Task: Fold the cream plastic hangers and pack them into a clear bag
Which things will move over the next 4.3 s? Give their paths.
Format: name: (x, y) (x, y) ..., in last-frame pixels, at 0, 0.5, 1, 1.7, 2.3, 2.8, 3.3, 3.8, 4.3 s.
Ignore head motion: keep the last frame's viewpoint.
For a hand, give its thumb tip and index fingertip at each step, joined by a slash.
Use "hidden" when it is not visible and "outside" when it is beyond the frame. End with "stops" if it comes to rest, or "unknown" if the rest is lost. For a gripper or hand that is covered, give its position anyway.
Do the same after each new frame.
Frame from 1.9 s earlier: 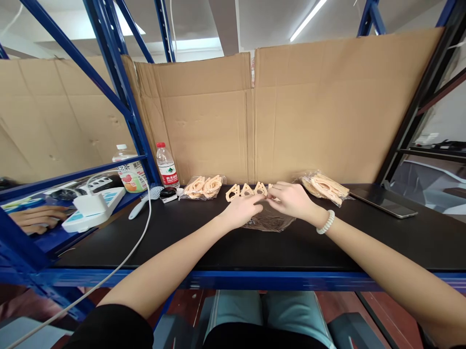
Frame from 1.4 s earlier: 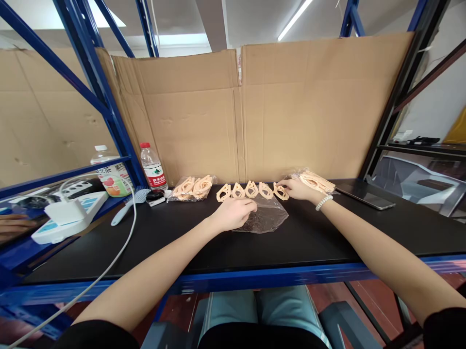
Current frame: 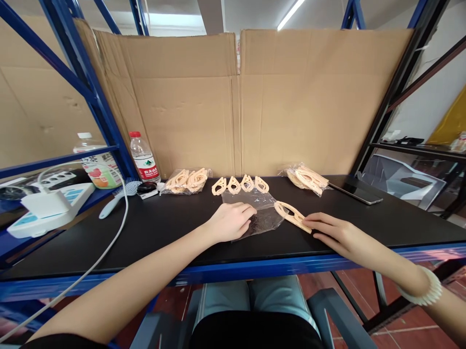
clear plastic bag: (255, 213) (261, 211) (264, 212) (266, 204) (260, 213) (254, 217) (255, 218) (256, 218) (257, 222)
cream folding hanger: (293, 216) (297, 234) (282, 227) (263, 218) (270, 202) (262, 199) (263, 202) (264, 201) (265, 206)
left hand: (248, 219)/(253, 215) (250, 220)/(258, 217) (251, 222)/(261, 217) (250, 221)/(265, 203) (253, 226)/(267, 210) (250, 228)/(255, 214) (250, 228)/(259, 217) stops
right hand: (316, 234)/(300, 227) (320, 264)/(304, 257) unknown

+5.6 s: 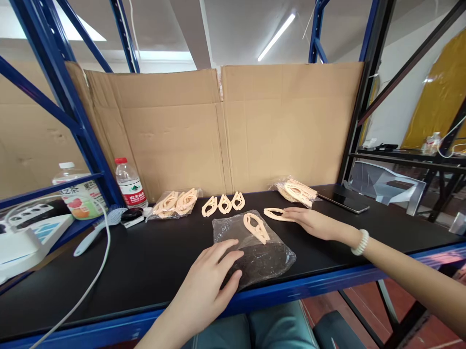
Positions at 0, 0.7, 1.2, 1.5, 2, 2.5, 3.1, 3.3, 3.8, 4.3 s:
cream folding hanger: (279, 214) (287, 233) (287, 230) (289, 232) (288, 230) (287, 248) (301, 251) (261, 279) (232, 234) (229, 235)
left hand: (236, 269)/(245, 256) (227, 271)/(238, 257) (228, 272)/(237, 252) (229, 272)/(237, 252) (229, 272)/(238, 253) (231, 273)/(240, 249) (230, 273)/(242, 249) (230, 274)/(240, 247) (226, 276)/(242, 246) (225, 277)/(243, 248)
right hand: (297, 219)/(281, 216) (314, 257)/(295, 248) (318, 258)/(296, 245) (319, 257)/(298, 244) (315, 257)/(292, 245) (313, 289)/(292, 276) (358, 317)/(326, 281) outside/(278, 310) (246, 260)/(235, 257) (262, 264)/(250, 273)

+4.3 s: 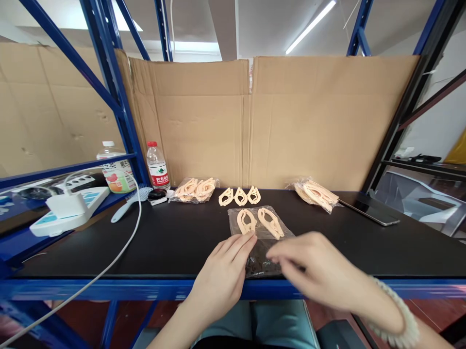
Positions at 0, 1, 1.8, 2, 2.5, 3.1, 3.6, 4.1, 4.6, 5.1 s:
cream folding hanger: (254, 196) (272, 203) (280, 206) (289, 215) (332, 253) (283, 263) (263, 220) (265, 213) (268, 217) (268, 217)
left hand: (240, 262)/(260, 238) (247, 268)/(260, 253) (244, 265)/(259, 252) (245, 265)/(260, 252) (240, 263)/(260, 245) (238, 261)/(260, 236) (239, 260)/(258, 236) (244, 262)/(262, 239) (244, 262)/(260, 248) (242, 264)/(259, 250)
right hand: (280, 255)/(266, 262) (280, 206)/(284, 210) (298, 220)/(284, 218) (311, 232)/(293, 228) (369, 304)/(339, 279) (333, 328)/(297, 293) (276, 241)/(268, 238) (282, 233)/(272, 222) (259, 198)/(253, 197) (252, 195)/(246, 196)

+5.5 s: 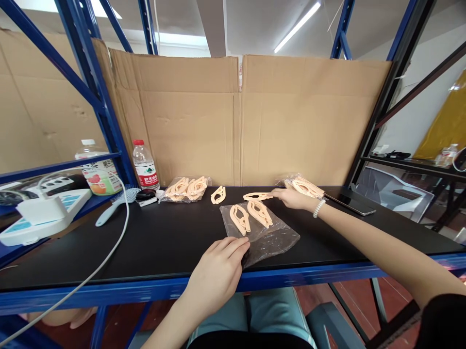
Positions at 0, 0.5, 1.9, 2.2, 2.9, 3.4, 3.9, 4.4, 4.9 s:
cream folding hanger: (258, 196) (258, 195) (315, 248) (305, 252) (274, 265) (248, 232) (236, 214) (236, 219) (236, 219)
left hand: (238, 259)/(253, 247) (236, 259)/(252, 246) (241, 256)/(254, 233) (249, 263)/(254, 232) (242, 257)/(244, 250) (232, 254)/(245, 227) (230, 256)/(244, 225) (231, 255)/(244, 242) (227, 249)/(233, 239)
right hand: (284, 199)/(266, 199) (276, 196)/(262, 195) (358, 297)/(344, 272) unknown

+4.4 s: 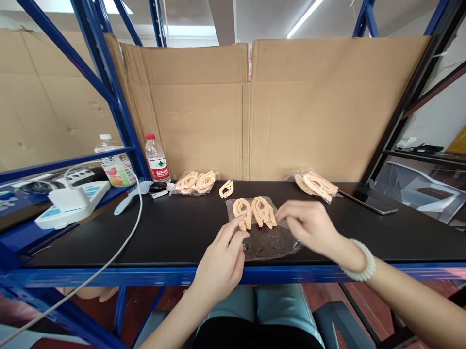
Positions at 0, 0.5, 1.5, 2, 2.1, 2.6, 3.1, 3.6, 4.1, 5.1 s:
cream folding hanger: (226, 189) (226, 189) (226, 189) (226, 190) (226, 190) (253, 190) (254, 188) (280, 197) (302, 228) hidden
left hand: (238, 246)/(251, 235) (234, 241)/(240, 232) (234, 242)/(242, 232) (236, 244)/(245, 234) (236, 245)/(246, 235) (239, 245)/(247, 235) (239, 244)/(248, 235) (240, 246)/(247, 235) (242, 249)/(251, 235) (249, 252)/(259, 226)
right hand: (291, 215)/(278, 223) (280, 202)/(273, 203) (280, 197)/(270, 201) unknown

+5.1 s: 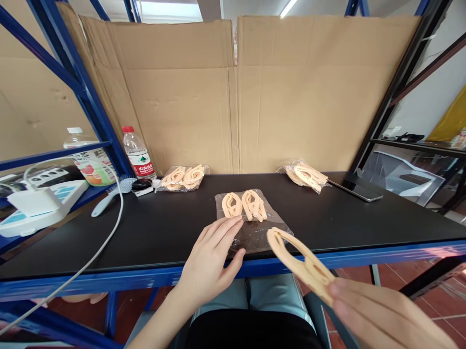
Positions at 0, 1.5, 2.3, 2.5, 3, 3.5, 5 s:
cream folding hanger: (253, 205) (253, 205) (253, 205) (253, 205) (259, 213) (259, 217) (260, 211)
cream folding hanger: (232, 206) (232, 206) (232, 206) (232, 206) (231, 218) (229, 221) (229, 216)
cream folding hanger: hidden (244, 201) (245, 205) (245, 205) (248, 213) (247, 218) (247, 211)
left hand: (238, 248)/(248, 221) (236, 248)/(245, 218) (209, 241)/(227, 243) (217, 241)/(230, 238) (220, 240)/(215, 250) (214, 227)/(207, 227) (217, 231)/(223, 232)

